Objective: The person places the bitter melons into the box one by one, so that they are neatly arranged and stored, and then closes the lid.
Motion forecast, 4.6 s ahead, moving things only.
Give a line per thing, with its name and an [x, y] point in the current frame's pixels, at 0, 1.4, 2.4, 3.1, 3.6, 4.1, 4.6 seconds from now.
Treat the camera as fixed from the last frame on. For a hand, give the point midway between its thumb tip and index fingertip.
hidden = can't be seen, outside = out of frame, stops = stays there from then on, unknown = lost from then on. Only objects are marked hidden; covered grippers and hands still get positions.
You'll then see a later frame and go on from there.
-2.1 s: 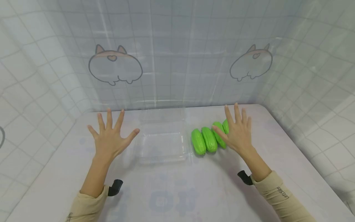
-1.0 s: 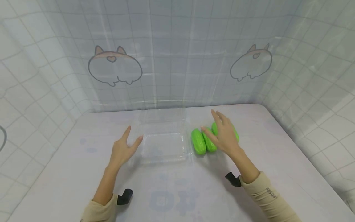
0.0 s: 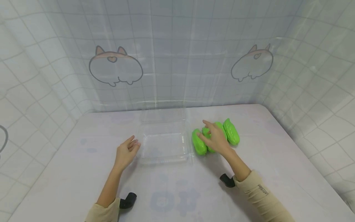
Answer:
green bitter melon: [199, 142] [197, 142] [202, 134] [192, 132] [181, 132] [171, 136] [162, 140]
right hand: [196, 128] [190, 143] [199, 129] [190, 127] [178, 127] [168, 131] [160, 135]

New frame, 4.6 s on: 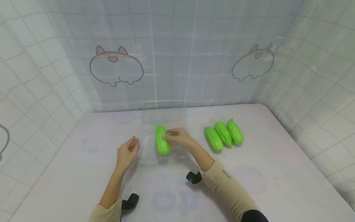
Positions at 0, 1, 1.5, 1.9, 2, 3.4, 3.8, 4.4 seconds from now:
green bitter melon: [162, 141] [152, 145] [151, 147] stops
right hand: [160, 136] [149, 142] [147, 145] [149, 146] [149, 146] [174, 135] [195, 128] [222, 123]

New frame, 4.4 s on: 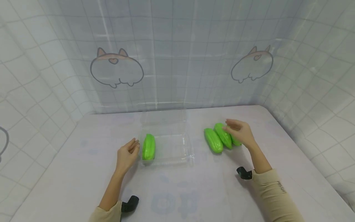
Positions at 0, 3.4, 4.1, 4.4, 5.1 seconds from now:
green bitter melon: [235, 135] [224, 124] [213, 123] [206, 123] [190, 126]
right hand: [222, 124] [222, 121] [210, 120] [203, 121] [186, 123]

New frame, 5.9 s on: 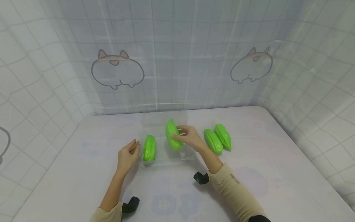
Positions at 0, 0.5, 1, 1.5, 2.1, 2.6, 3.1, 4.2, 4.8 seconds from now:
green bitter melon: [174, 135] [168, 138] [164, 142] [162, 146] stops
right hand: [169, 132] [163, 135] [159, 139] [157, 143] [157, 145] [159, 143] [169, 134] [198, 128] [216, 126]

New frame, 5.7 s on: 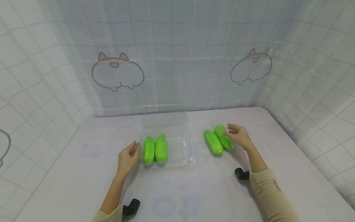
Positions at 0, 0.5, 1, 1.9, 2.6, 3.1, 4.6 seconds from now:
green bitter melon: [224, 138] [223, 138] [224, 138] [223, 135] [216, 130] [209, 129] [185, 135]
right hand: [222, 129] [221, 132] [220, 133] [220, 130] [214, 124] [207, 124] [182, 130]

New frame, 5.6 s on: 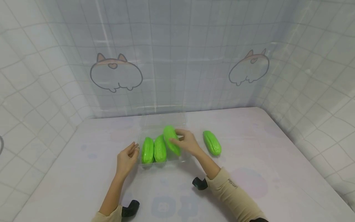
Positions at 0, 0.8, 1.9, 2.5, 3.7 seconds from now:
green bitter melon: [172, 140] [171, 144] [171, 148] stops
right hand: [166, 135] [166, 139] [166, 145] [166, 145] [198, 130]

